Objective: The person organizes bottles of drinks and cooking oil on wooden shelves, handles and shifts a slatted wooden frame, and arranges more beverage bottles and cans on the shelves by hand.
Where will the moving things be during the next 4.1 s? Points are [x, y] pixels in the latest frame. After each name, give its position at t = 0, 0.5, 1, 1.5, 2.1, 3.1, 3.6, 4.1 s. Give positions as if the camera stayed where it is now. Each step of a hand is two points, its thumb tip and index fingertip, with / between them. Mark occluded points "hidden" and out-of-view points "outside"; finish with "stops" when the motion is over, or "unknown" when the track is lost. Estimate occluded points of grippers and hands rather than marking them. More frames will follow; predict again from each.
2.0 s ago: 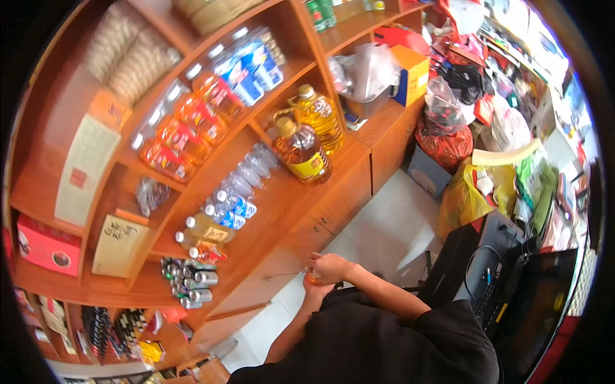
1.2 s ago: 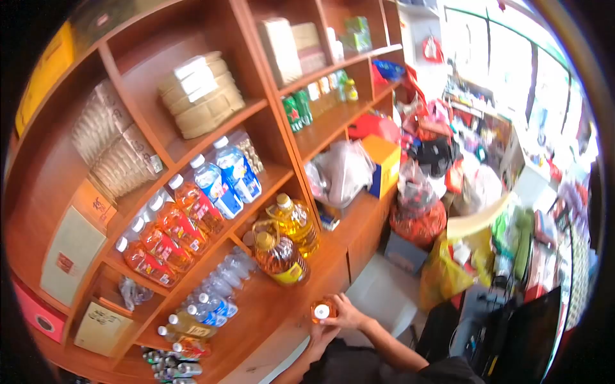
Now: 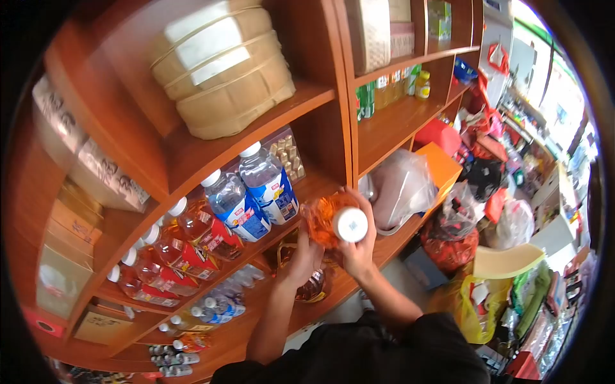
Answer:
iced tea bottle with red label and white cap: [332, 219] [305, 162] [295, 167] [296, 164] [291, 165] [286, 168] stops
left hand: [302, 219]/[334, 217] [293, 188]/[339, 202] [288, 192]/[328, 196] [298, 198]/[311, 199] [305, 197]/[313, 203] [302, 203]/[309, 199] [300, 201]/[310, 200] [302, 209]/[307, 207]
right hand: [331, 238]/[349, 189] [307, 150]/[305, 141] [306, 167]/[301, 144] [327, 188]/[327, 150] [331, 186]/[322, 158] [319, 193]/[320, 163] [314, 185]/[315, 159] [315, 194]/[320, 162]

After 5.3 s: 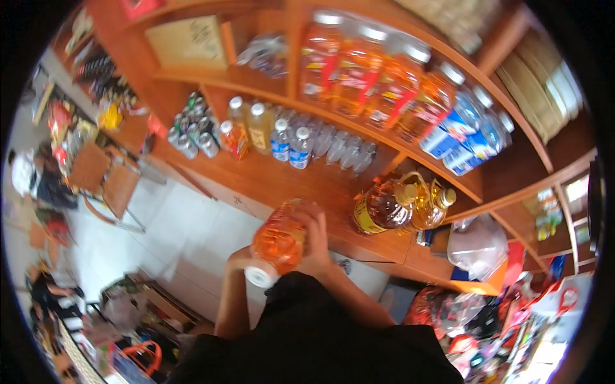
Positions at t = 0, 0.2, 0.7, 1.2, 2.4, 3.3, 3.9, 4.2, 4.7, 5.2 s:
iced tea bottle with red label and white cap: [281, 240] [232, 258] [224, 252] [248, 193] [254, 148] [249, 146] stops
clear water bottle with blue label: [478, 146] [478, 146] [478, 146] [478, 146] [478, 146] [478, 146] [478, 146] [478, 146] [478, 146] [465, 148]
left hand: [282, 258]/[283, 229] [245, 273]/[239, 247] [232, 268]/[227, 253] [254, 206]/[249, 193] [252, 153]/[244, 144] [295, 206]/[295, 214] [429, 262]/[433, 259] [522, 296]/[531, 285] [542, 275]/[548, 262] [557, 303]/[561, 293]
right hand: [277, 245]/[292, 213] [243, 263]/[233, 235] [237, 264]/[226, 241] [254, 209]/[250, 187] [251, 164]/[259, 158] [292, 206]/[293, 205] [375, 237]/[375, 233] [419, 231]/[418, 229] [496, 188]/[499, 182] [501, 128]/[507, 115]

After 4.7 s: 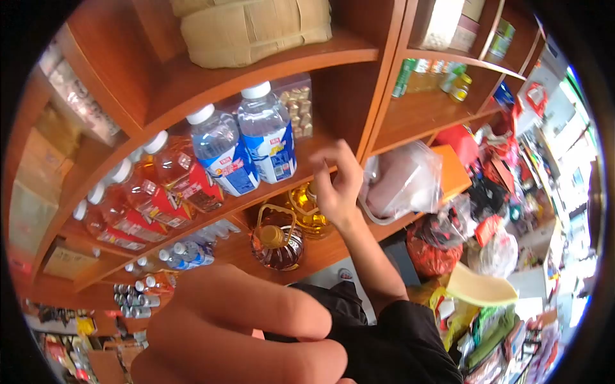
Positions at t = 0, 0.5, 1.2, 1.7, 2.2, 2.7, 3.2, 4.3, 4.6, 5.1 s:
clear water bottle with blue label: [268, 137] [275, 148] [301, 117] [301, 117] [286, 128] [305, 131] [293, 210] [205, 296] [196, 293] [186, 282]
left hand: outside [516, 301]/[514, 288] [332, 104]/[297, 88] [334, 104]/[297, 90] [283, 122]/[270, 113] [292, 133]/[284, 123] [240, 228]/[264, 186] [217, 303]/[197, 300] [209, 295]/[187, 295] [200, 283]/[180, 283]
right hand: [321, 164]/[315, 159] [252, 109]/[254, 78] [316, 100]/[308, 83] [315, 101]/[301, 95] [315, 107]/[304, 94] [334, 115]/[327, 107] [262, 243]/[305, 186] [192, 309]/[191, 298] [186, 304]/[182, 290] [172, 290]/[168, 287]

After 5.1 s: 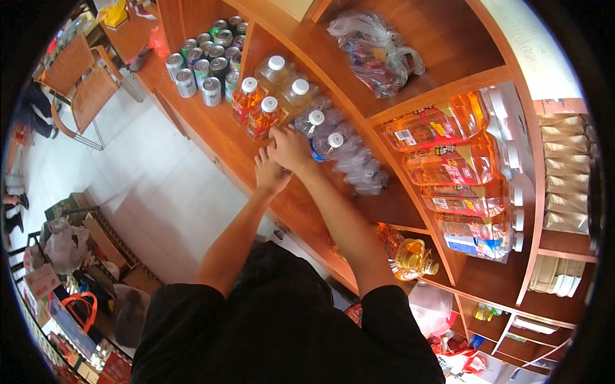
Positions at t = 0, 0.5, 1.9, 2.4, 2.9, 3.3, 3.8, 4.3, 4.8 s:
clear water bottle with blue label: [283, 152] [284, 143] [281, 135] stops
left hand: [288, 168]/[275, 142] [292, 152]/[274, 130] [294, 150]/[270, 126] [304, 194]/[299, 188] [471, 274]/[472, 254] [486, 263]/[502, 248] [487, 263]/[506, 251] [464, 260]/[490, 241] [452, 260]/[464, 241]
right hand: [274, 143]/[274, 135] [279, 120]/[278, 117] [368, 251]/[363, 243] [452, 291]/[447, 274] [479, 259]/[477, 248] [473, 260]/[469, 253] [464, 263]/[475, 251] [462, 263]/[474, 249] [463, 268]/[472, 260]

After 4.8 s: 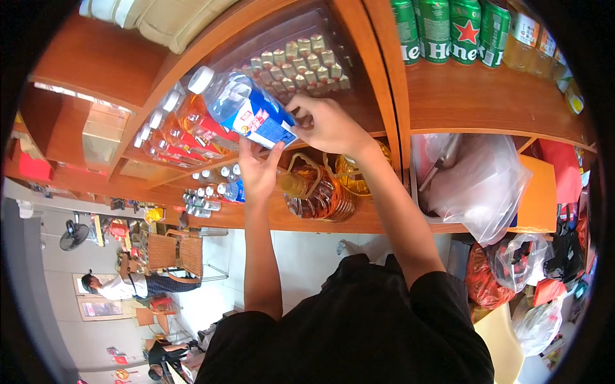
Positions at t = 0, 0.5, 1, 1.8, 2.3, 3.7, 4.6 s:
clear water bottle with blue label: [246, 108] [273, 191] [272, 248] [258, 212] [245, 198] [241, 193] [250, 193]
left hand: [282, 142]/[259, 123] [277, 211]/[251, 186] [278, 262]/[264, 244] [252, 219]/[266, 216] [232, 194]/[216, 185] [243, 175]/[230, 164] [248, 179]/[233, 167]
right hand: [296, 129]/[289, 111] [277, 213]/[270, 166] [265, 260]/[266, 229] [249, 222]/[253, 201] [256, 207]/[255, 189] [279, 228]/[282, 226] [300, 240]/[299, 237]

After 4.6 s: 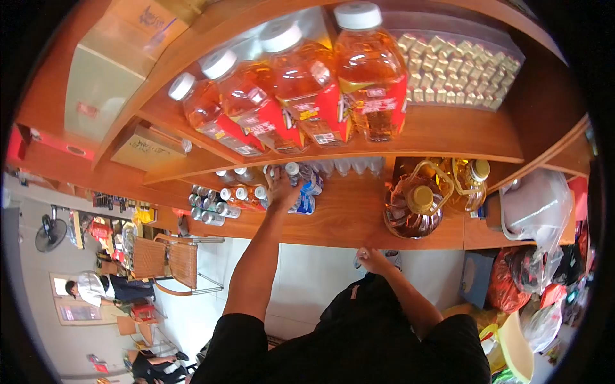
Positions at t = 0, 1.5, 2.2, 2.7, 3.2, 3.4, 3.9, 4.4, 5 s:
iced tea bottle with red label and white cap: [372, 82] hidden [375, 85] hidden hidden hidden [381, 108] [400, 150] [339, 264]
left hand: [303, 182]/[282, 164] [362, 154]/[332, 123] [324, 253]/[309, 237] [352, 299]/[345, 294] [352, 298]/[345, 291] [356, 279]/[351, 271] [384, 211]/[344, 162] [403, 235]/[361, 185] [349, 276]/[324, 258]
right hand: [359, 258]/[358, 255] [345, 129]/[334, 103] [407, 104]/[401, 75] [311, 178]/[305, 124] [264, 251]/[242, 205] [283, 241]/[265, 190] [371, 140]/[377, 84] [401, 190]/[414, 110] [348, 277]/[330, 247]

